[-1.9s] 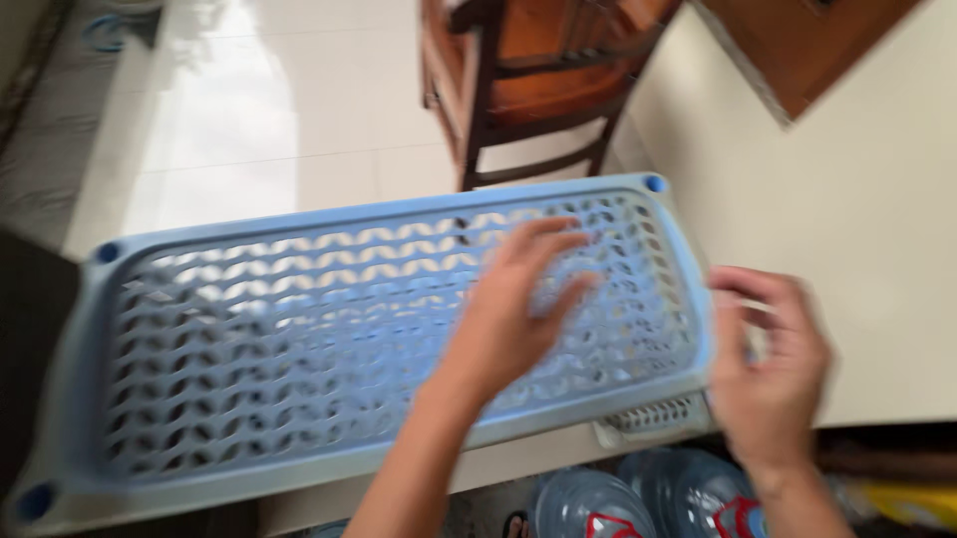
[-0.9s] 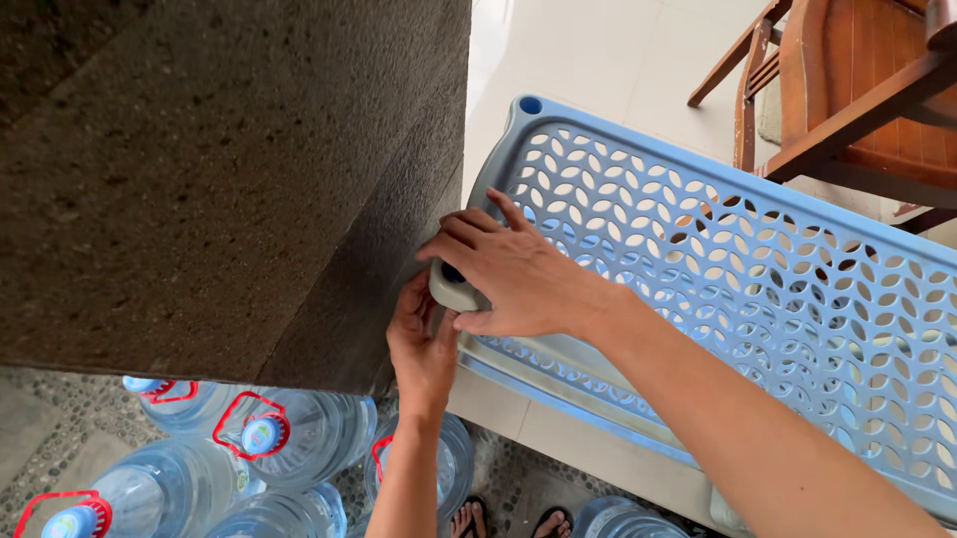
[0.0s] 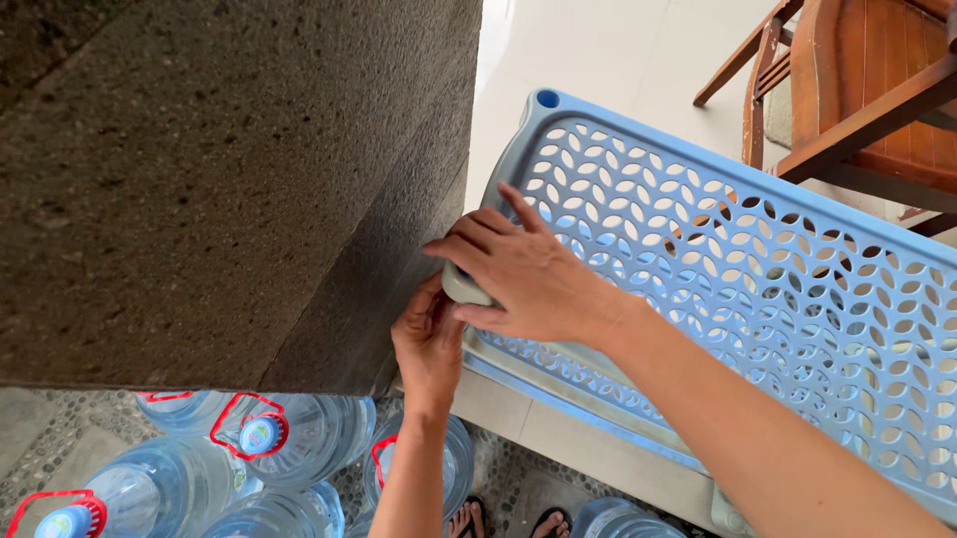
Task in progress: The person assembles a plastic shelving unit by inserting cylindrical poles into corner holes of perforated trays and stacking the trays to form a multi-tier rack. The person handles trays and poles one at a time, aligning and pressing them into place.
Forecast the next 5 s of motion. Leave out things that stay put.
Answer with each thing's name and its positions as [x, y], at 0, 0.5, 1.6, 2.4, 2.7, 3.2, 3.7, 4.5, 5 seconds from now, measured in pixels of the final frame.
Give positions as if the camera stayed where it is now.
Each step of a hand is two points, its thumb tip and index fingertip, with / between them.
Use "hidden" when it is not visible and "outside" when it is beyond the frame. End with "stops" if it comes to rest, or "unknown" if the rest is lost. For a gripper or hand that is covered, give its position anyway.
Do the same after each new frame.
blue perforated tray with open corner holes: [725, 296] [742, 299] [814, 317] stops
left hand: [466, 297]/[456, 266] [451, 306]/[439, 256] [631, 130]/[590, 83] outside outside outside outside outside outside
right hand: [459, 317]/[433, 247] [425, 289]/[429, 166] outside outside outside outside outside outside outside

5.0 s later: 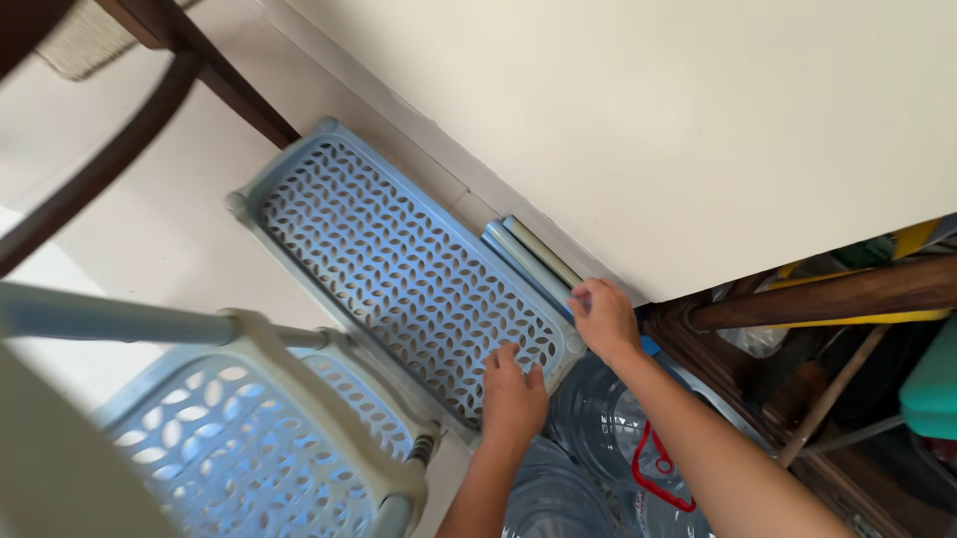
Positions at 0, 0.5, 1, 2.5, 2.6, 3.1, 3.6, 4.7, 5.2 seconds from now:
faded gray-blue plastic pole: [543, 251] [538, 262] [515, 155] hidden hidden hidden hidden hidden hidden
faded gray-blue plastic pole: [531, 262] [531, 262] [531, 262] [531, 262] [531, 262] [531, 262] [531, 262] [547, 242] [422, 44]
left hand: [538, 366]/[514, 344] [530, 333]/[514, 317] [542, 284]/[483, 258] [5, 402]/outside [26, 408]/outside outside [560, 334]/[542, 307] [553, 296]/[536, 277] [521, 503]/[399, 346]
right hand: [571, 303]/[578, 294] [557, 314]/[563, 294] [511, 266]/[516, 230] outside outside [8, 367]/[15, 213] [619, 306]/[620, 296] [577, 281]/[582, 249] [458, 394]/[447, 282]

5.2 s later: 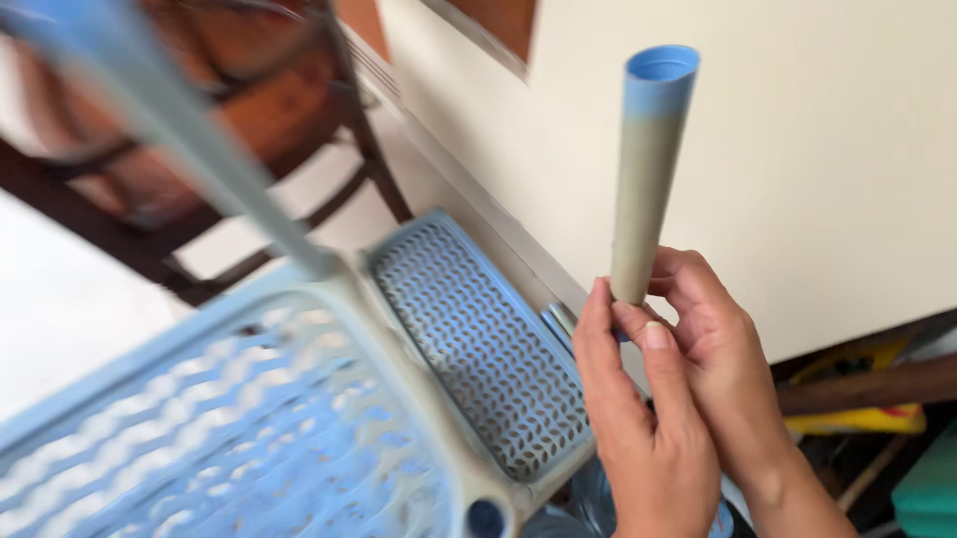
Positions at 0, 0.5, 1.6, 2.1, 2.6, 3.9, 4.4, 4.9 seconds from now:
faded gray-blue plastic pole: [646, 187] outside outside outside outside stops
faded gray-blue plastic pole: hidden hidden hidden hidden hidden [639, 352] [654, 343] [793, 212]
left hand: [649, 338]/[596, 288] outside outside outside outside [661, 406]/[648, 385] [667, 392]/[649, 372] [754, 409]/[708, 343]
right hand: [618, 313]/[617, 268] outside outside outside outside [675, 386]/[677, 371] [685, 391]/[689, 358] [720, 380]/[740, 320]

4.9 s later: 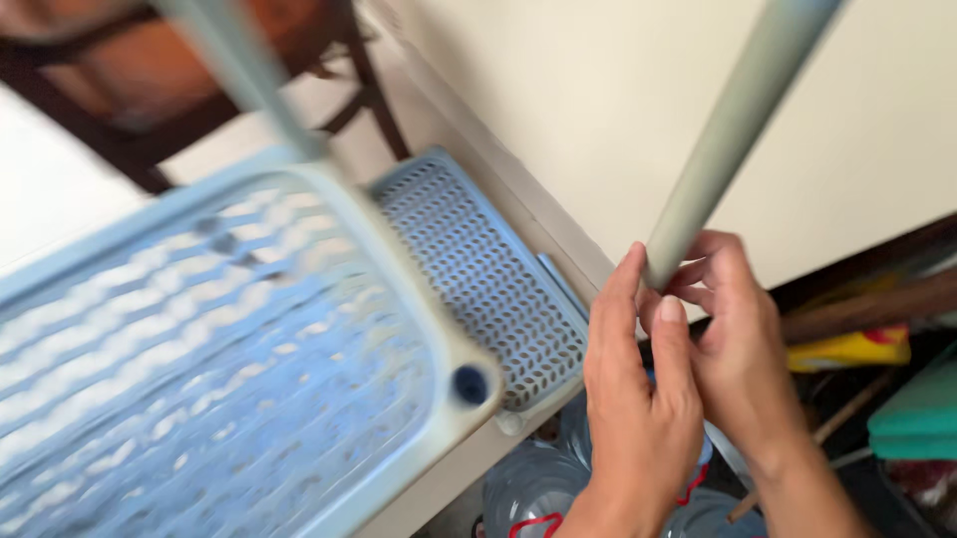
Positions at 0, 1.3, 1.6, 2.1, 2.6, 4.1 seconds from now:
faded gray-blue plastic pole: [728, 138] outside outside outside hidden hidden
blue plastic pole: [559, 278] hidden hidden hidden hidden [589, 300]
left hand: [661, 314]/[632, 257] outside outside outside outside [585, 327]/[572, 311]
right hand: [642, 295]/[667, 241] outside outside outside outside [613, 328]/[620, 320]

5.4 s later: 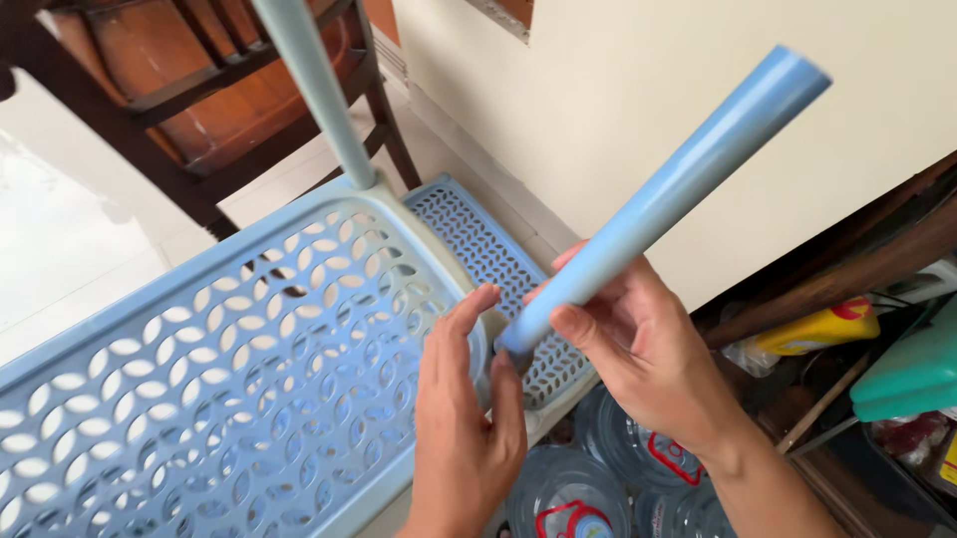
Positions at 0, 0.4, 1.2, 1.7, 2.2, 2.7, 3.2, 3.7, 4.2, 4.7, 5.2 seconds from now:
blue perforated tray with capped corners: [493, 276] [493, 276] [493, 276] [493, 276] [481, 284] [496, 285] [633, 262] [911, 187] [503, 129] outside outside
blue plastic pole: [658, 206] [607, 232] [502, 270] [502, 270] [502, 270] [502, 270] [502, 270] [502, 270] hidden hidden hidden
left hand: [508, 353]/[487, 289] [525, 380]/[478, 306] [565, 395]/[492, 358] [554, 340]/[528, 314] [502, 352]/[470, 350] [488, 337]/[463, 360] [520, 274]/[536, 282] [616, 237]/[654, 243] [296, 504]/[368, 411] outside outside
right hand: [558, 312]/[563, 260] [514, 347]/[524, 304] [570, 346]/[579, 300] [599, 318]/[603, 313] [565, 308]/[578, 300] [573, 280]/[586, 283] [782, 280]/[801, 270] outside outside outside outside

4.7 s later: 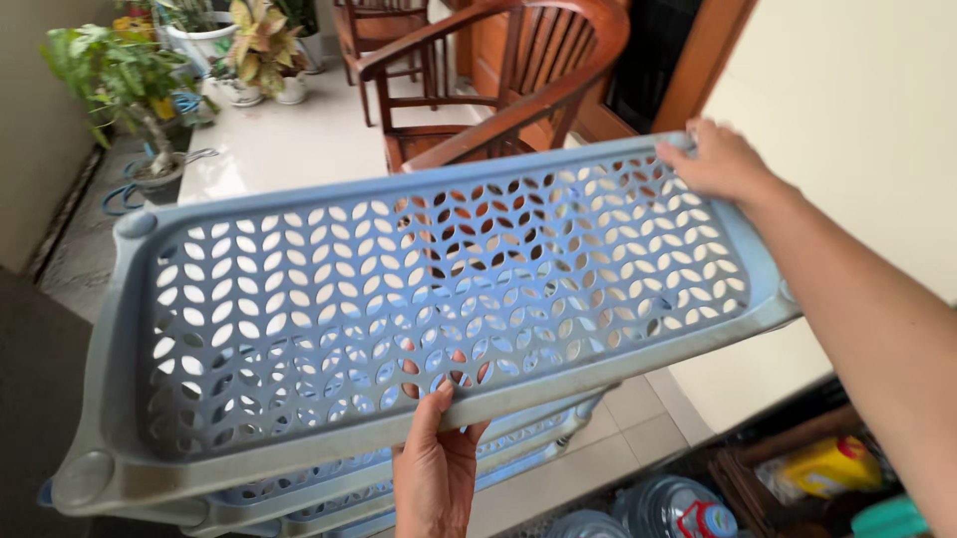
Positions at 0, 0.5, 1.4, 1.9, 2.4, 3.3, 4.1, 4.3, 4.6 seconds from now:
blue perforated tray with capped corners: [441, 299] [393, 316] [393, 330] [413, 331] [442, 331] [354, 335] [359, 335] [334, 334] [336, 330]
left hand: [442, 394]/[417, 358] [401, 394]/[371, 368] [396, 417]/[386, 392] [692, 350]/[664, 326] [701, 327]/[694, 319] [615, 394]/[600, 392] outside/[28, 369] outside/[17, 356] outside/[27, 352]
right hand: [658, 154]/[687, 128] [599, 172]/[607, 169] [594, 183]/[614, 172] [728, 283]/[727, 287] [715, 295]/[711, 301] [558, 232]/[571, 199] [94, 288]/[125, 264] [89, 275]/[119, 267] [98, 271]/[128, 268]

